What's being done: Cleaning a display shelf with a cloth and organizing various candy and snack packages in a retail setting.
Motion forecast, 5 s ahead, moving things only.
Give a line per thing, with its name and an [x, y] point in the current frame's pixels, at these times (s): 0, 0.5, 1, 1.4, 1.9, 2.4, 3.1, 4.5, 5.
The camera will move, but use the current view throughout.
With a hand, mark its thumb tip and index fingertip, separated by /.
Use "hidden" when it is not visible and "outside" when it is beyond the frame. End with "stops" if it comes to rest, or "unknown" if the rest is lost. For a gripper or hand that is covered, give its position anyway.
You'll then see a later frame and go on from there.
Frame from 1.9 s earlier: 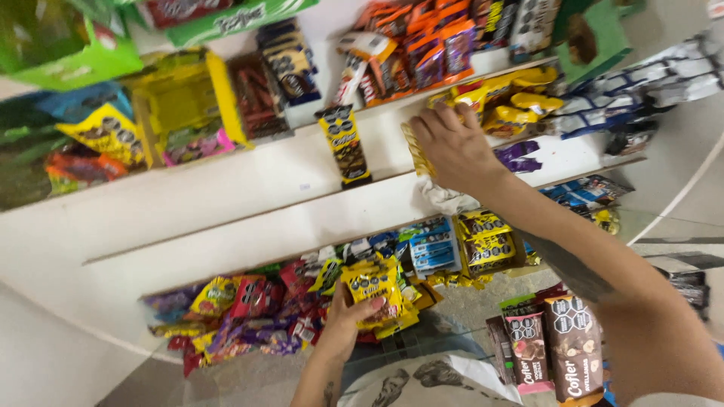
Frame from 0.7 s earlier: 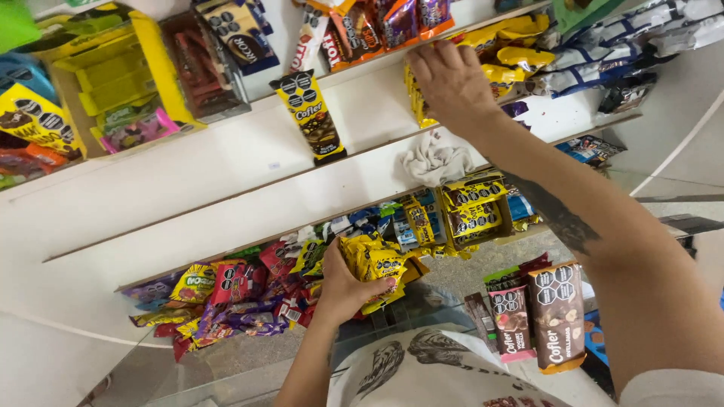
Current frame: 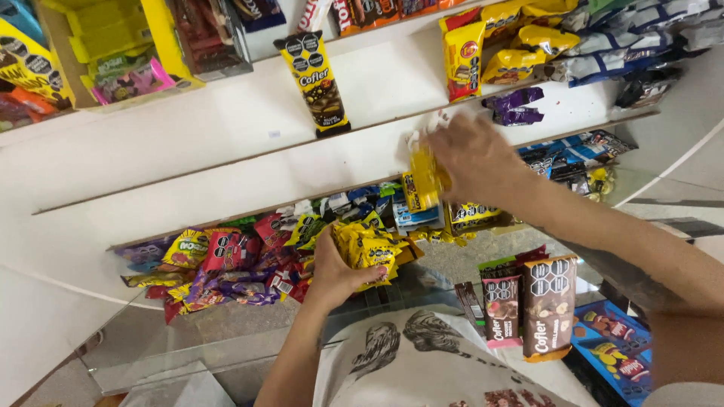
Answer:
white cleaning cloth: [436, 127] [436, 127] [436, 127] [436, 127] [436, 127] [436, 127] [449, 152] [432, 71] [444, 71]
bunch of small yellow candy packets: [366, 251] [357, 254] [357, 257] [360, 252] [361, 256] [326, 255] [359, 270] [401, 247] [432, 215]
stack of small yellow candy bars: [427, 175] [432, 191] stops
yellow and red snack packet: [463, 57] [463, 57] [463, 57] [454, 41] [449, 68] [395, 235] [383, 220] stops
left hand: [387, 270]/[335, 223] [377, 275]/[326, 232] [373, 279]/[321, 235] [376, 271]/[324, 230] [376, 277]/[325, 235] [348, 280]/[292, 242] [378, 290]/[327, 243] [416, 281]/[384, 219] [431, 236]/[443, 201]
right hand: [440, 192]/[433, 143] [449, 218]/[437, 192] [428, 185]/[420, 171] [462, 68]/[441, 43] [463, 71]/[447, 60] [392, 215]/[387, 213] [433, 154]/[413, 151] [413, 110]/[411, 107] [421, 110]/[421, 111]

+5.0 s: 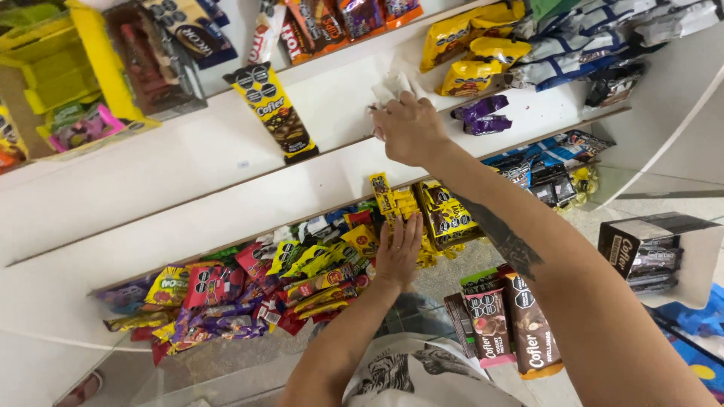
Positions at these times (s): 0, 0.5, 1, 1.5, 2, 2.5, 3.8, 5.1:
white cleaning cloth: [395, 93] [397, 91] [412, 87] [387, 67] [430, 115] [657, 325] outside [636, 167]
stack of Cofler chocolate bars: [509, 324] [509, 324] [509, 324] [509, 324] [509, 324] [509, 324] [634, 274] [607, 287]
left hand: [414, 254]/[420, 218] [418, 242]/[442, 231] [435, 271]/[426, 226] [335, 250]/[323, 228] [335, 259]/[330, 244] [481, 356]/[446, 298] [700, 300]/[590, 273] [496, 128]/[459, 83]
right hand: [385, 130]/[386, 131] [400, 122]/[390, 114] [392, 122]/[386, 131] [401, 107]/[388, 86] [388, 126]/[388, 125] [673, 318]/[653, 296] [702, 305]/[698, 285] [619, 197]/[605, 162]

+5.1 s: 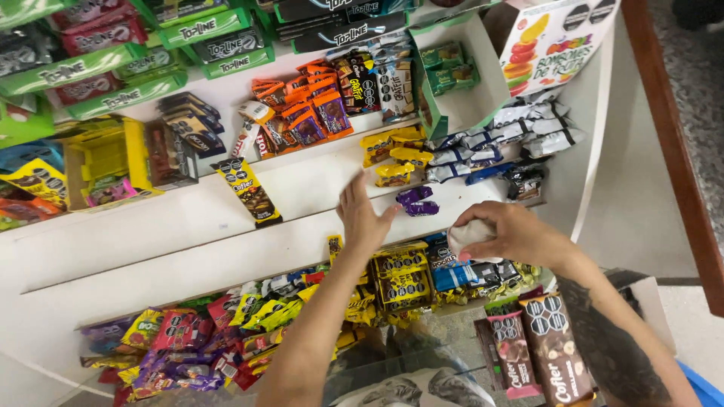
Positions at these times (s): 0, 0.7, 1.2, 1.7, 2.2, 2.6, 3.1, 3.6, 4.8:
white cleaning cloth: [469, 237] hidden hidden [341, 278] [382, 167] [383, 175] [403, 176] [417, 165] [412, 139]
bunch of yellow snack packs: [396, 156] [394, 148] [328, 203] [331, 247] [324, 264] [309, 266] [309, 260] [352, 227] [354, 235]
left hand: [396, 205]/[368, 173] [378, 159]/[379, 137] [337, 205]/[316, 188] [320, 264]/[331, 239] [306, 278]/[311, 286] [288, 284]/[297, 265] [297, 267]/[294, 244] [363, 241]/[339, 206] [371, 254]/[338, 219]
right hand: [462, 259]/[458, 234] [409, 159]/[408, 130] [404, 182]/[406, 149] [317, 261]/[332, 237] [364, 173]/[383, 137] [355, 177]/[339, 163] [374, 186]/[369, 195] [399, 174]/[398, 170] [400, 170]/[403, 147]

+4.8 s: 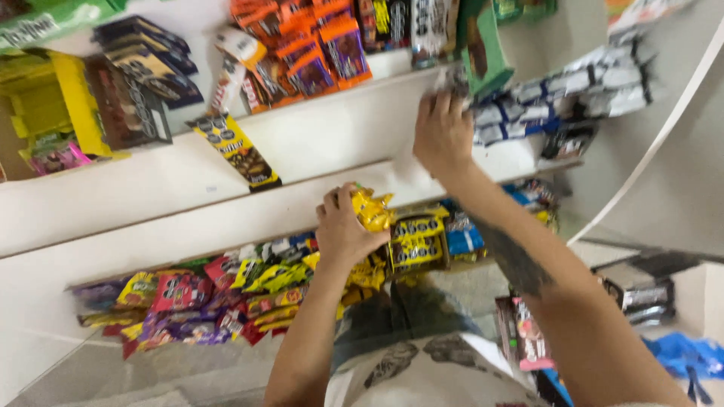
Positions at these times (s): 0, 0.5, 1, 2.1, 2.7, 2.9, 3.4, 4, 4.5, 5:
white cleaning cloth: [446, 88] [434, 147] [414, 159] [431, 153] [388, 142] [345, 114] [397, 196] [356, 161] [424, 218] [416, 203]
bunch of yellow snack packs: [371, 209] [380, 215] [386, 198] [367, 227] [361, 230] [358, 230] [357, 243] [351, 259] [371, 201] [403, 146]
left hand: [392, 235]/[352, 191] [404, 240]/[361, 194] [408, 224]/[375, 177] [390, 253]/[351, 207] [381, 256]/[343, 210] [380, 257]/[339, 211] [375, 276]/[338, 228] [381, 301]/[335, 249] [400, 242]/[350, 185] [426, 181]/[388, 122]
right hand: [427, 129]/[432, 98] [419, 160]/[417, 162] [428, 151]/[430, 141] [396, 153]/[411, 143] [391, 137]/[378, 123] [356, 132]/[340, 115] [390, 173]/[388, 177] [361, 162]/[360, 157] [449, 222]/[426, 201] [527, 171]/[508, 168]

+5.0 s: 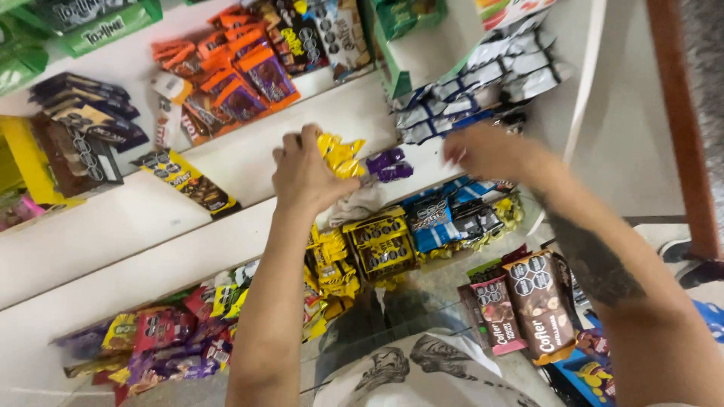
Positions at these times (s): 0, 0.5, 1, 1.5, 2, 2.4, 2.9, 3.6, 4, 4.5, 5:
white cleaning cloth: [355, 206] [349, 212] [347, 217] [377, 189] [583, 138] [538, 83] hidden hidden hidden [575, 31] [555, 115]
bunch of yellow snack packs: [339, 156] [353, 136] [340, 125] [340, 132] stops
left hand: [359, 184]/[317, 136] [359, 175]/[357, 107] [358, 157]/[338, 133] [358, 159]/[344, 164] [378, 175]/[349, 162] [472, 153]/[482, 116] [471, 127]/[474, 81] [466, 127]/[481, 84] [466, 108]/[478, 89] [478, 105]/[492, 84] [493, 122]/[515, 97]
right hand: [460, 162]/[444, 161] [364, 200]/[365, 202] [368, 211]/[364, 205] [388, 203]/[384, 184] [595, 128]/[599, 97] [520, 63]/[554, 41] [517, 76]/[523, 69] [492, 112]/[491, 98] [488, 122]/[483, 115] [559, 60]/[545, 48] [542, 98]/[543, 105]

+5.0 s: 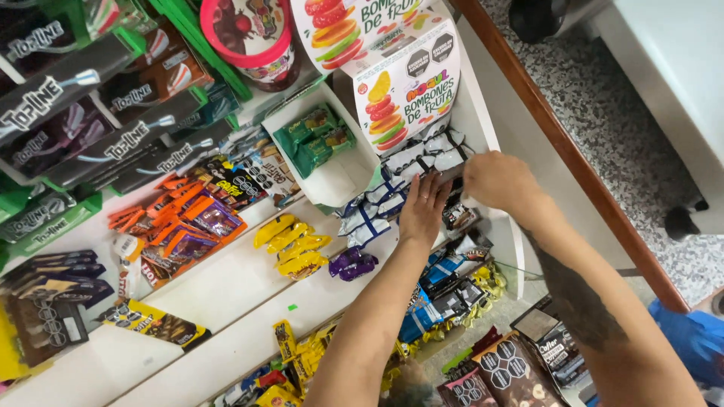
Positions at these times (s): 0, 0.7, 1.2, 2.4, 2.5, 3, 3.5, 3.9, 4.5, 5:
white cleaning cloth: [479, 197] [500, 244] [520, 238] [497, 209] [501, 223] [480, 236] [415, 272] [403, 254] [392, 252] [362, 300]
black and white snack packet: [459, 215] [459, 215] [459, 215] [459, 215] [459, 215] [459, 215] [459, 215] [451, 211] [369, 310] [385, 317]
left hand: [434, 208]/[447, 184] [426, 277]/[429, 269] [425, 238]/[440, 263] [459, 179]/[459, 162] [458, 168]/[466, 161] [444, 197]/[467, 163] [421, 279]/[415, 261] [421, 277]/[409, 246] [357, 290]/[363, 287] [355, 273]/[371, 288]
right hand: [468, 183]/[474, 188] [469, 254]/[471, 255] [481, 251]/[477, 253] [503, 217]/[493, 207] [505, 230]/[494, 221] [484, 244]/[475, 238] [459, 233]/[471, 223] [435, 237]/[467, 213] [399, 275]/[380, 248] [377, 319]/[358, 300]

